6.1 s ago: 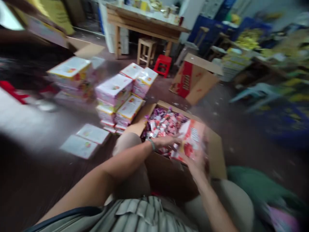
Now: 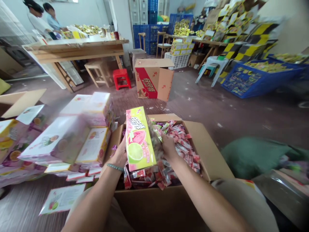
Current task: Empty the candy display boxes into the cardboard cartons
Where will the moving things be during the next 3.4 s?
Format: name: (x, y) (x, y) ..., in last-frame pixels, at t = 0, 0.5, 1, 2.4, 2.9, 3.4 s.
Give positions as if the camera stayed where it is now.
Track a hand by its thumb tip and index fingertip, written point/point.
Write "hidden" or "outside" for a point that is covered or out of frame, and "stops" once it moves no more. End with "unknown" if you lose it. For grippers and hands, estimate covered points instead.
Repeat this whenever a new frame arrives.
green and pink guava candy display box: hidden hidden (169, 131) outside outside outside

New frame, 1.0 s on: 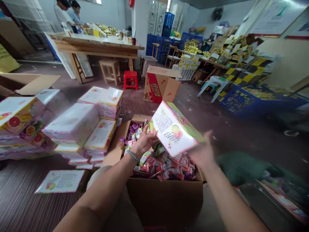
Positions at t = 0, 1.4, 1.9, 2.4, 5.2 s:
green and pink guava candy display box: (177, 130) outside (303, 212) (291, 205) hidden
left hand: (159, 133)/(152, 123) (163, 134)/(153, 121) (176, 145)/(175, 148) (155, 161)/(151, 144) unknown
right hand: (206, 128)/(187, 127) outside unknown

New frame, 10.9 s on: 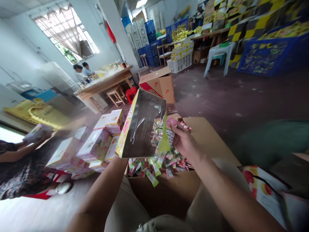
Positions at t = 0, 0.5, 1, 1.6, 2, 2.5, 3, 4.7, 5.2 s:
green and pink guava candy display box: (143, 126) (202, 143) outside stops
brown cardboard carton of candy sachets: (167, 168) (167, 168) (167, 168) (167, 168) (167, 168) (167, 168) (167, 168) (166, 162) (176, 146)

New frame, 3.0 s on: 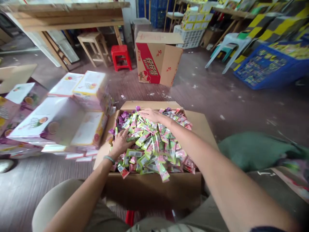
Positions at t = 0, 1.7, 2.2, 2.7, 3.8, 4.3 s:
brown cardboard carton of candy sachets: (154, 155) (154, 154) (168, 139) (171, 142) (176, 133) (174, 128)
right hand: (139, 115)/(138, 113) (197, 156)/(205, 157) (210, 137)/(222, 139) (194, 146)/(190, 139) (194, 149)/(216, 137) (180, 132)/(207, 123)

